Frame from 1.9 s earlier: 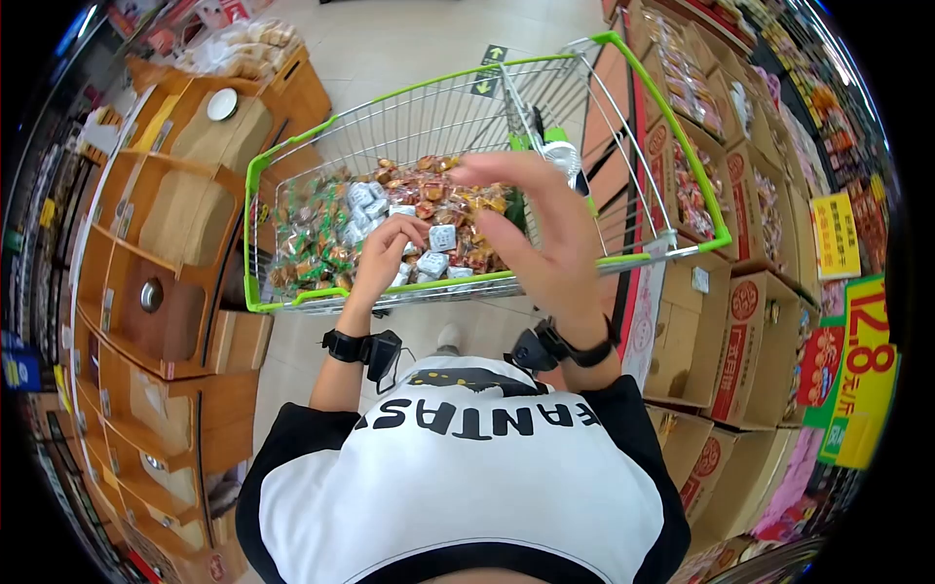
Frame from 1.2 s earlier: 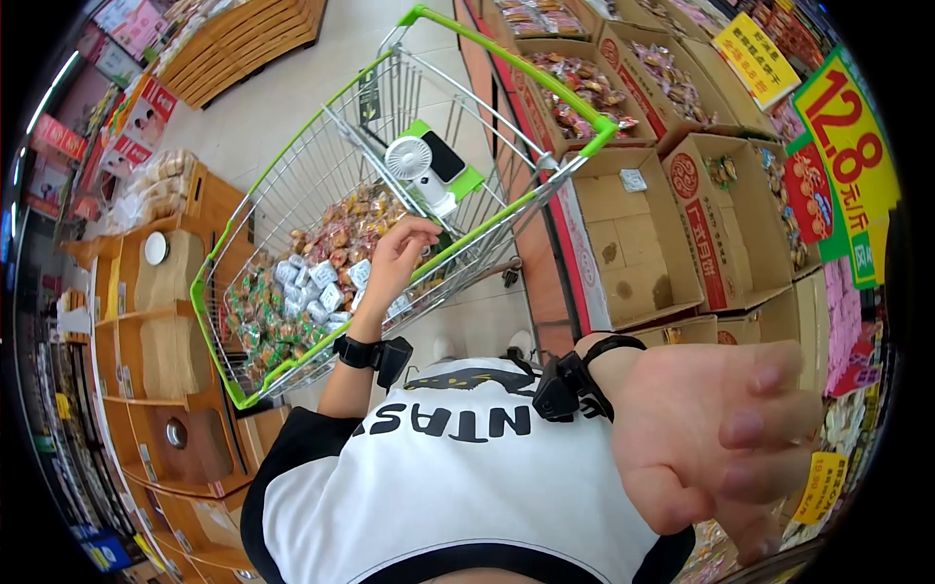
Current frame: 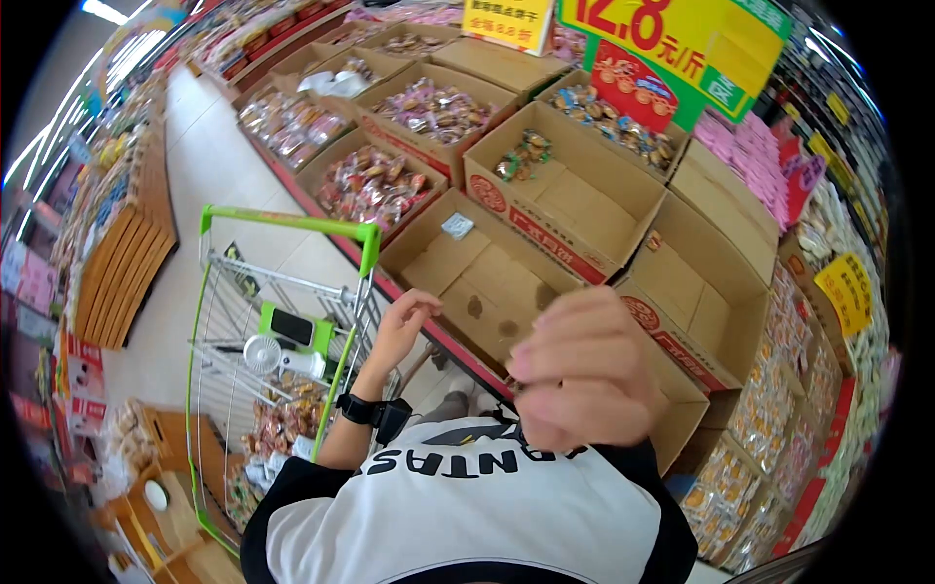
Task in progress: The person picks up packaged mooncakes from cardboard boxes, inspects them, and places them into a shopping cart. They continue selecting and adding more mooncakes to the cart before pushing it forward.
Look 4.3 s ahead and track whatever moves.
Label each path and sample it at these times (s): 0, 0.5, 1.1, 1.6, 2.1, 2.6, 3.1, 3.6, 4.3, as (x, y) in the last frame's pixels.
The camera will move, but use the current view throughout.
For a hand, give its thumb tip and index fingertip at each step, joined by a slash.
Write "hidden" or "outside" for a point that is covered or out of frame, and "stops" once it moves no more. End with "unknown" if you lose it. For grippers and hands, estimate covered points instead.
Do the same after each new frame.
mooncake in clear and green wrapper: hidden hidden hidden (510, 167) (510, 167) (526, 170) (526, 172) (524, 181) (511, 182)
left hand: (425, 308)/(438, 301) (473, 237)/(486, 236) (499, 147)/(507, 149) (493, 92)/(493, 100) (509, 144)/(504, 148) (524, 175)/(536, 172) (516, 183)/(539, 164) (518, 188)/(533, 178) (502, 191)/(511, 187)
right hand: (503, 384)/(525, 389) (540, 179)/(561, 188) (700, 120)/(711, 120) (653, 138)/(657, 135) (593, 180)/(594, 178) (594, 189)/(592, 188) (592, 195)/(592, 194) (593, 203)/(592, 203) (599, 207)/(598, 207)

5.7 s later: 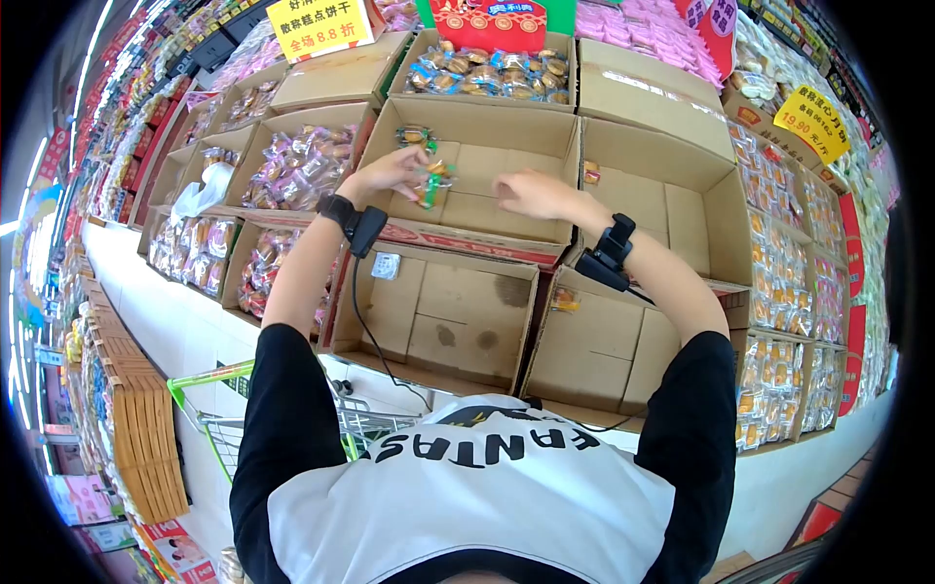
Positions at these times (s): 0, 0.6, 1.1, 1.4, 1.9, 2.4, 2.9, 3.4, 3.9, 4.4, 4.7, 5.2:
mooncake in clear and green wrapper: (431, 190) (440, 308) (393, 374) (364, 398) (348, 434) (338, 447) (340, 452) (340, 461) (366, 474) (377, 477) (383, 479) (355, 508)
mooncake in clear and green wrapper: (435, 172) (447, 266) (424, 318) (398, 363) (369, 444) (352, 429) (350, 428) (380, 472) (393, 485) (398, 480) (402, 482) (375, 510)
left hand: (425, 175)/(428, 165) (418, 286)/(422, 259) (356, 361)/(357, 338) (338, 386)/(343, 374) (318, 427)/(325, 412) (301, 453)/(304, 428) (330, 471)/(312, 442) (335, 482)/(309, 457) (364, 492)/(335, 464) (377, 497)/(349, 476) (382, 500)/(356, 479) (384, 534)/(317, 513)
right hand: (501, 201)/(497, 187) (456, 291)/(452, 254) (422, 334)/(415, 311) (393, 391)/(386, 348) (380, 453)/(355, 467) (371, 440)/(342, 446) (364, 455)/(350, 441) (393, 486)/(350, 465) (402, 488)/(376, 487) (409, 484)/(383, 484) (413, 487)/(385, 487) (386, 519)/(355, 507)

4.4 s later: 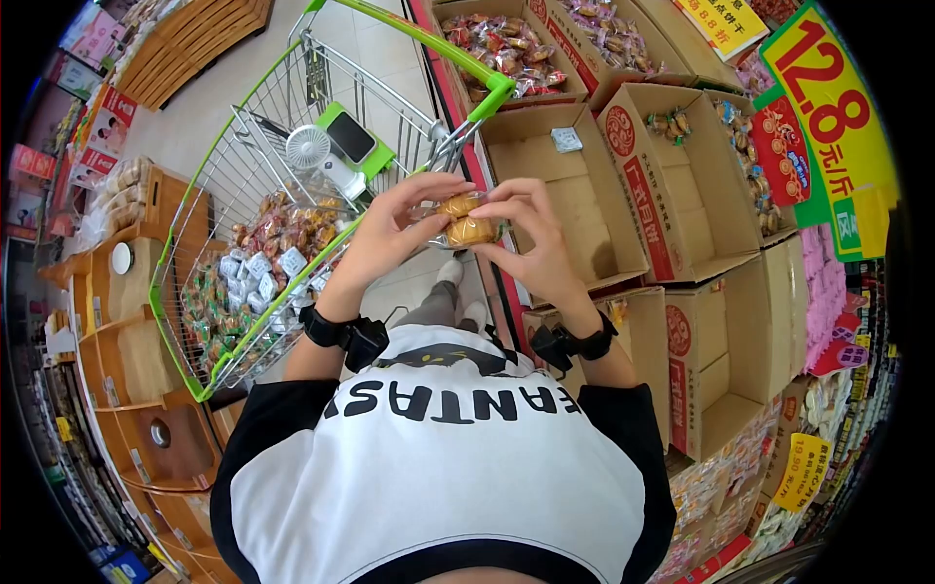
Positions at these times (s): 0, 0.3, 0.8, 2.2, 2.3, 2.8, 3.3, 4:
mooncake in clear and green wrapper: (460, 207) (472, 215) (405, 199) (208, 307) (209, 317) (152, 325) hidden hidden
mooncake in clear and green wrapper: (470, 232) (479, 237) (414, 225) (215, 319) (215, 327) (151, 330) hidden hidden
left hand: (447, 217)/(461, 174) (457, 223)/(473, 180) (402, 250)/(389, 154) (198, 313)/(198, 304) (198, 320)/(201, 314) (148, 343)/(151, 334) (195, 336)/(186, 324) (228, 305)/(224, 285)
right hand: (480, 245)/(481, 214) (485, 250)/(489, 216) (425, 241)/(436, 194) (210, 302)/(216, 286) (211, 310)/(217, 295) (155, 318)/(147, 289) (198, 309)/(192, 298) (235, 307)/(233, 301)

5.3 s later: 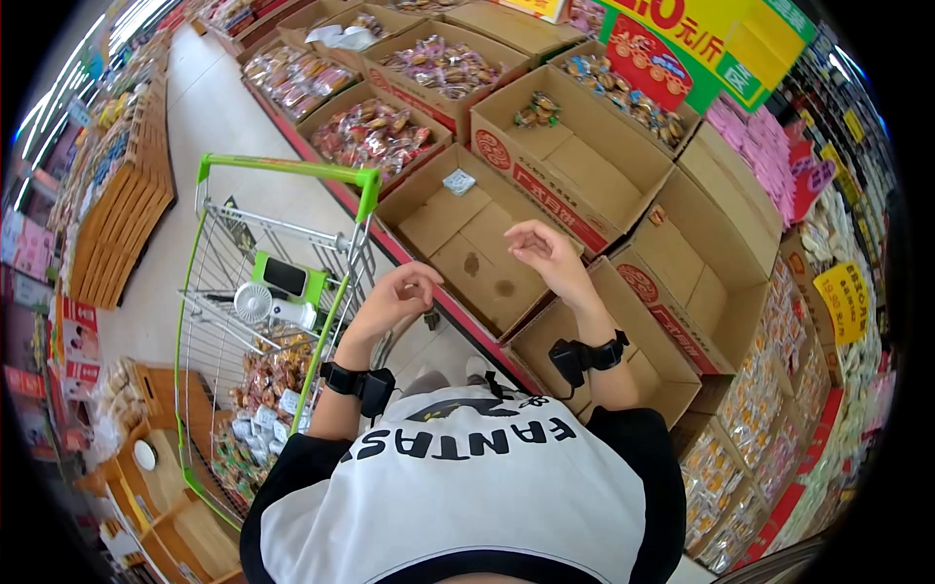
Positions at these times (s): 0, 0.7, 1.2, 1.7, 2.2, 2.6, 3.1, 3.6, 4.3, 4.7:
mooncake in clear and green wrapper: (526, 117) (526, 117) (526, 117) (526, 117) (526, 117) (542, 119) (544, 120) (543, 116) (566, 124) (591, 141)
mooncake in clear and green wrapper: (544, 114) (544, 114) (544, 114) (544, 114) (544, 114) (551, 116) (552, 118) (550, 117) (571, 126) (611, 140)
left hand: (424, 305)/(440, 280) (492, 200)/(503, 188) (540, 102)/(553, 93) (552, 76)/(556, 79) (543, 89)/(541, 92) (553, 95)/(549, 98) (554, 98)/(549, 98) (547, 95)/(546, 103) (572, 104)/(573, 111) (589, 128)/(607, 126)
right hand: (516, 249)/(511, 234) (604, 203)/(604, 188) (689, 144)/(685, 132) (637, 133)/(633, 130) (615, 145)/(610, 137) (613, 149)/(608, 140) (613, 162)/(607, 153) (611, 163)/(605, 156) (614, 166)/(610, 160) (606, 145)/(621, 136)

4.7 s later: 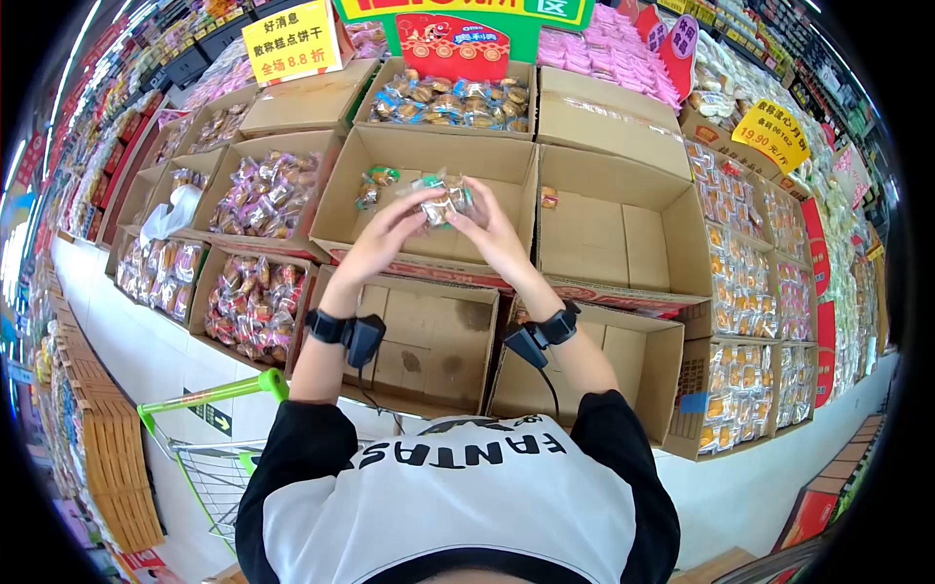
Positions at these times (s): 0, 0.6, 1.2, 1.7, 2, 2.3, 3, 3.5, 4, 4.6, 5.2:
mooncake in clear and green wrapper: (435, 204) (387, 305) (347, 368) (302, 423) (290, 430) (282, 429) (314, 439) (354, 449) (375, 455) (392, 463) (345, 521)
mooncake in clear and green wrapper: (454, 197) (405, 310) (354, 378) (314, 402) (321, 402) (335, 427) (348, 452) (366, 466) (381, 485) (397, 497) hidden
left hand: (422, 211)/(440, 190) (373, 333)/(357, 293) (345, 406)/(324, 380) (290, 467)/(273, 465) (279, 474)/(267, 479) (276, 476)/(263, 481) (299, 490)/(285, 495) (329, 496)/(319, 505) (347, 506)/(348, 509) (365, 510)/(363, 516) (327, 567)/(303, 546)
right hand: (452, 211)/(463, 178) (392, 327)/(396, 279) (356, 389)/(346, 355) (318, 412)/(302, 380) (325, 415)/(308, 385) (348, 423)/(329, 432) (362, 465)/(336, 457) (379, 481)/(320, 424) (396, 498)/(333, 452) (408, 508)/(365, 483) (350, 568)/(317, 559)

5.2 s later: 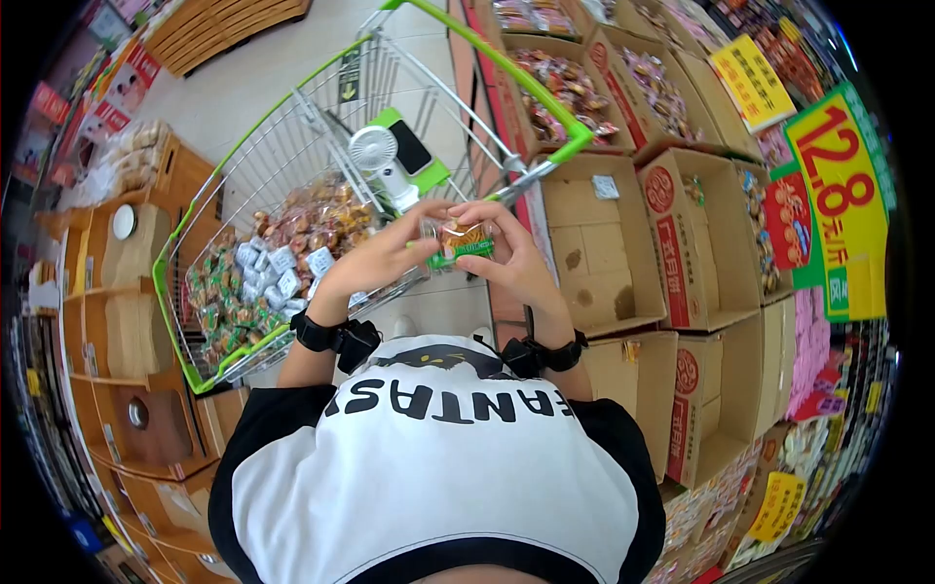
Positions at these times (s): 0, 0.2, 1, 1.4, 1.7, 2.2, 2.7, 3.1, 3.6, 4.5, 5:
mooncake in clear and green wrapper: (465, 241) (392, 240) (242, 289) (230, 323) (190, 346) hidden hidden hidden hidden hidden hidden
mooncake in clear and green wrapper: hidden hidden (247, 298) (235, 333) (195, 356) hidden hidden hidden hidden hidden hidden
left hand: (437, 234)/(443, 196) (379, 253)/(383, 213) (224, 288)/(228, 282) (214, 324)/(216, 319) (178, 343)/(180, 338) (172, 346)/(174, 343) (216, 256)/(223, 250) (288, 222)/(297, 214) (398, 212)/(408, 210) (653, 231)/(656, 235) (700, 212)/(707, 213)
right hand: (461, 265)/(464, 218) (393, 261)/(386, 216) (241, 281)/(246, 262) (230, 319)/(236, 306) (195, 345)/(195, 324) (216, 330)/(211, 313) (259, 288)/(253, 281) (320, 265)/(314, 252) (486, 226)/(474, 211) (717, 302)/(717, 287) (771, 323)/(776, 308)

